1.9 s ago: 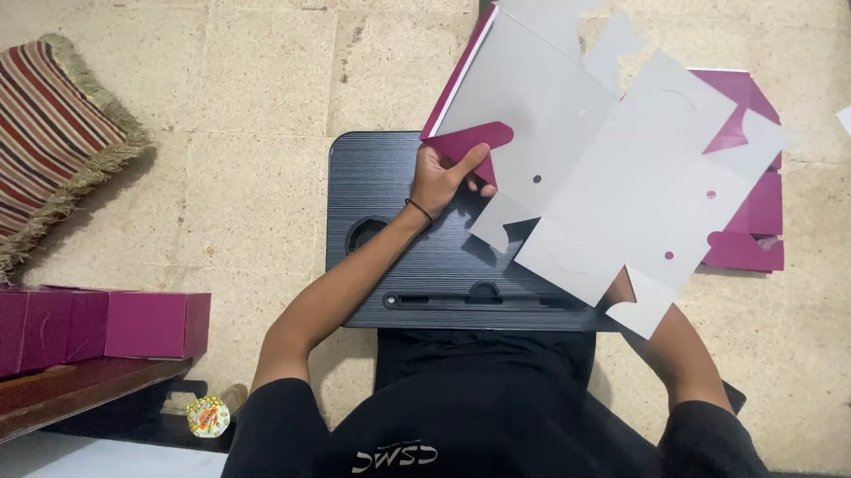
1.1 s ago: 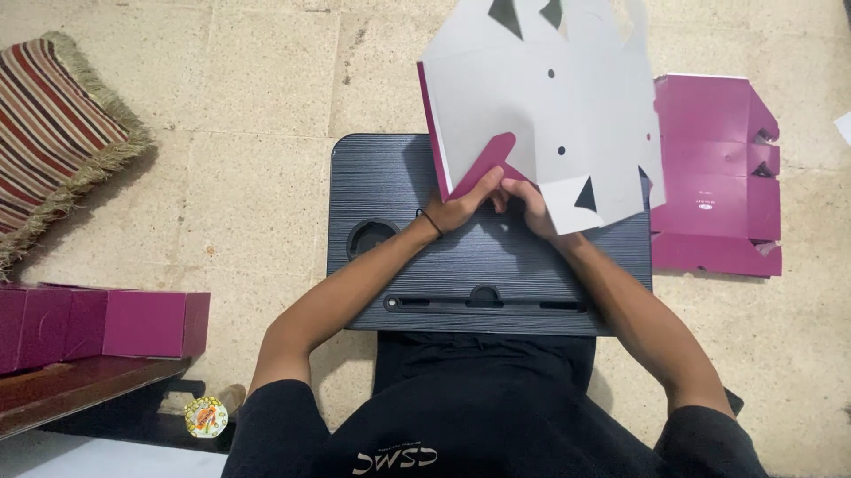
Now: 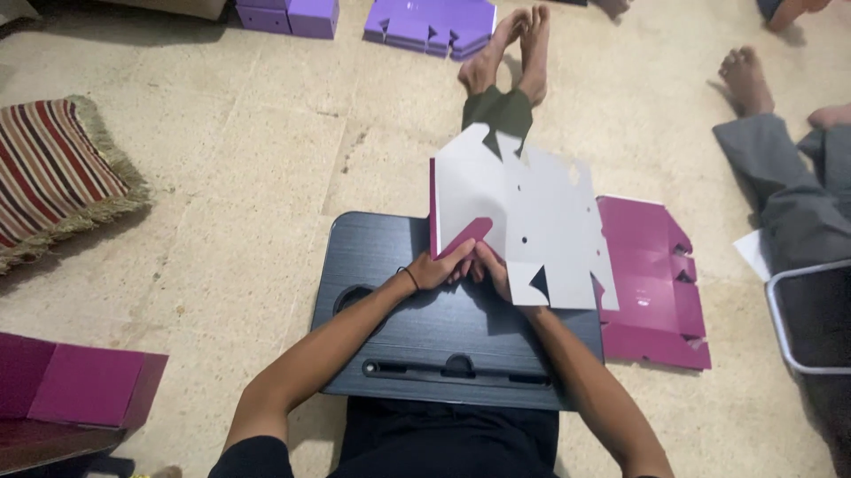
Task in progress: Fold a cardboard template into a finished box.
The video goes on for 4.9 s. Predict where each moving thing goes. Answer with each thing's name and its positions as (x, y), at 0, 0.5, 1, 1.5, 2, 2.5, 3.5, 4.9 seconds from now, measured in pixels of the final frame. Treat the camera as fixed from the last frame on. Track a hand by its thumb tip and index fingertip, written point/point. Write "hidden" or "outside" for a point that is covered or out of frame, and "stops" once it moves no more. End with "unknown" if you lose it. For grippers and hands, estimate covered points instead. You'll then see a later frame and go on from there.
magenta and white cardboard box template: (523, 216) (497, 202) (495, 212) (498, 203) (493, 206) (485, 207) (483, 203) (477, 194)
left hand: (473, 240)/(465, 275) (452, 217)/(454, 247) (466, 236)/(460, 262) (468, 239)/(463, 260) (468, 239)/(460, 261) (461, 236)/(456, 258) (467, 236)/(460, 262) (462, 227)/(460, 248)
right hand: (464, 243)/(468, 274) (483, 249)/(478, 246) (480, 232)/(476, 264) (470, 240)/(487, 242) (471, 240)/(491, 230) (461, 239)/(474, 235) (459, 241)/(465, 242) (500, 220)/(476, 248)

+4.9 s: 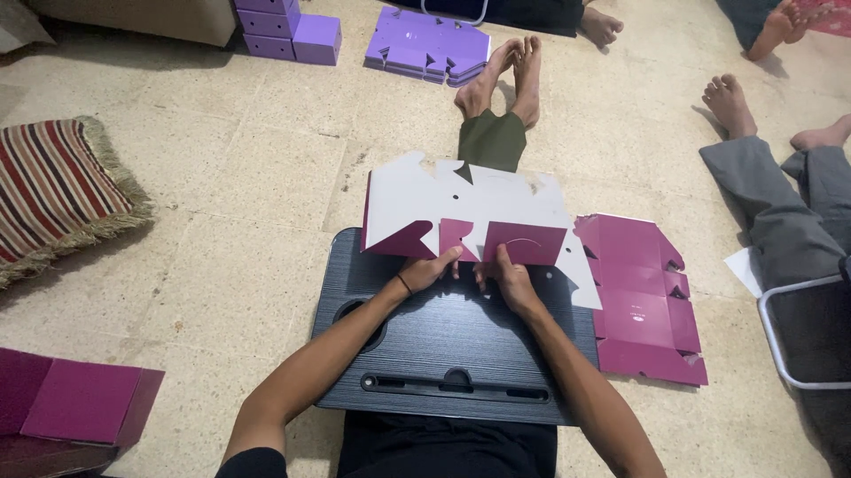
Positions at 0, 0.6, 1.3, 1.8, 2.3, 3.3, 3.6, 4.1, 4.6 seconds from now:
right hand: (499, 244)/(475, 270) (456, 256)/(464, 281) (473, 251)/(471, 284) (469, 249)/(468, 282) (466, 251)/(468, 274) (470, 253)/(466, 285) (469, 252)/(467, 278) stops

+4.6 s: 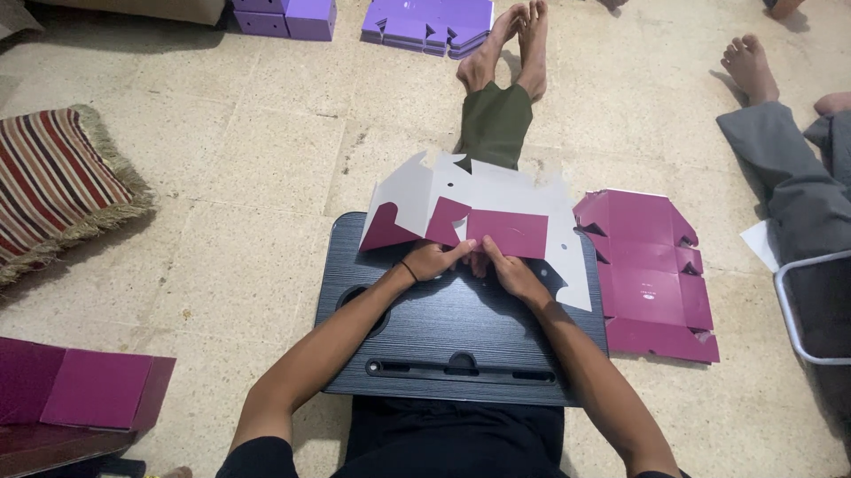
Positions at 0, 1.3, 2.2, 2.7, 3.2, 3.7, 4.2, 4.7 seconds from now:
right hand: (469, 233)/(467, 262) (469, 233)/(464, 262) (476, 233)/(464, 266) (469, 234)/(464, 264) (471, 237)/(466, 261) (477, 235)/(473, 261) (475, 236)/(470, 263) (497, 228)/(478, 253)

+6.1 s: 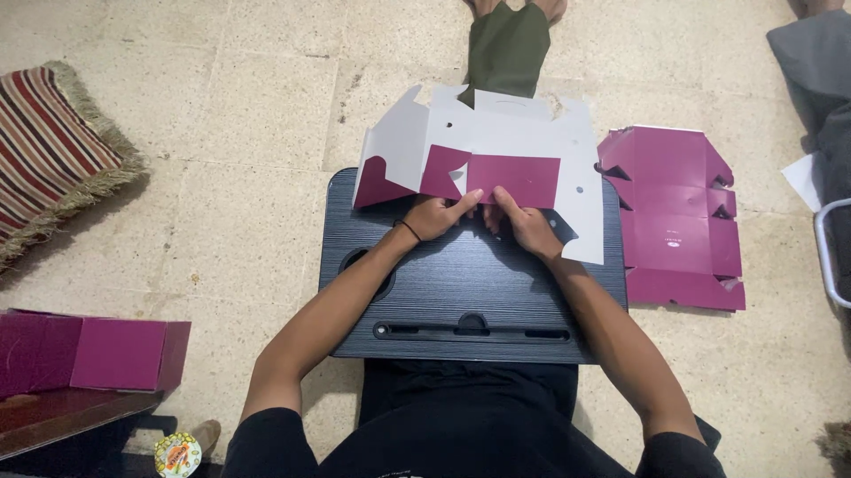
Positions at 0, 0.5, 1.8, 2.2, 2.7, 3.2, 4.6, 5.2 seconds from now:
magenta and white cardboard box template: (481, 150) (479, 134) (459, 134) (459, 130) (444, 124) (443, 132) (445, 137) (446, 140)
left hand: (479, 192)/(474, 210) (481, 188)/(478, 213) (451, 172)/(452, 191) (452, 173)/(453, 193) (474, 188)/(469, 208) (471, 185)/(468, 206) (475, 190)/(467, 213) (474, 191)/(471, 214)
right hand: (492, 187)/(482, 224) (499, 181)/(481, 221) (519, 174)/(492, 203) (514, 175)/(495, 199) (493, 187)/(486, 215) (490, 190)/(483, 215) (492, 187)/(483, 214) (484, 191)/(485, 219)

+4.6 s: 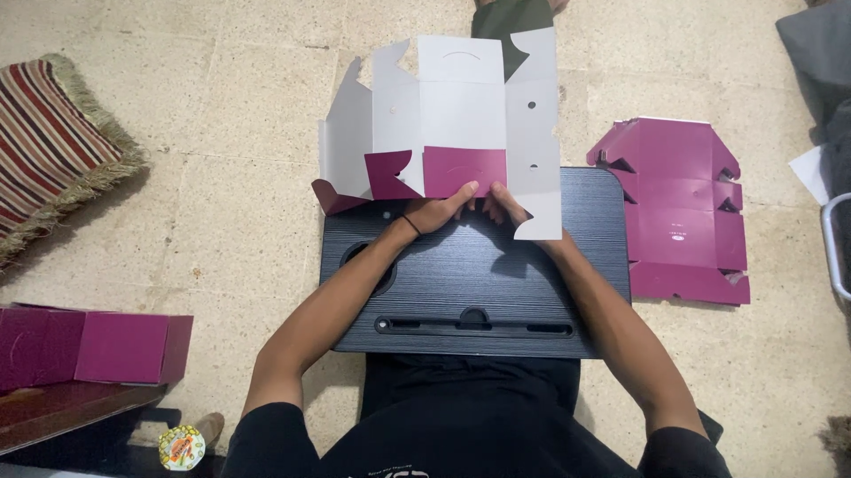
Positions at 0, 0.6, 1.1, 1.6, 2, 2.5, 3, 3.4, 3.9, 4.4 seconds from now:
right hand: (495, 180)/(485, 208) (487, 184)/(487, 212) (482, 185)/(485, 210) (486, 183)/(491, 216) (483, 191)/(493, 219) (493, 194)/(488, 208) (544, 202)/(494, 192) (520, 169)/(493, 198) (511, 174)/(497, 201) (502, 176)/(494, 208)

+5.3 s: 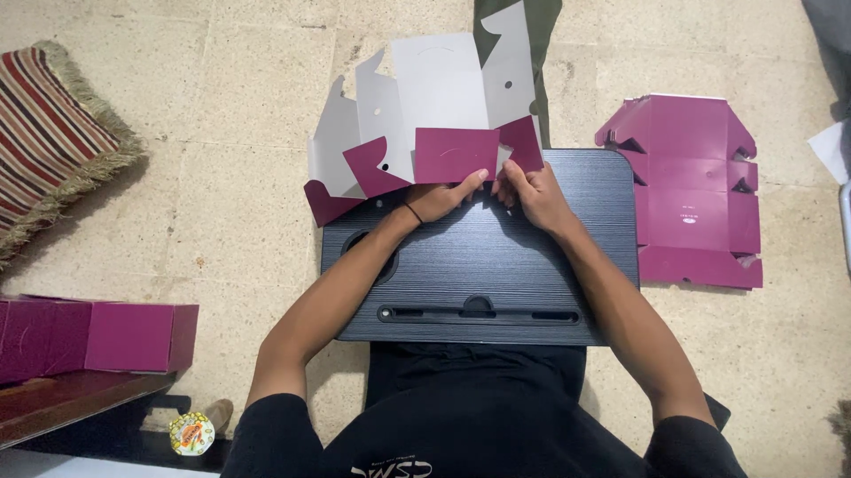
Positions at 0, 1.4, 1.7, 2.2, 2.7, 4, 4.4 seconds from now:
left hand: (484, 170)/(479, 188) (487, 171)/(478, 193) (488, 169)/(477, 193) (481, 168)/(477, 192) (488, 172)/(481, 191) (497, 185)/(478, 198) (487, 173)/(470, 174)

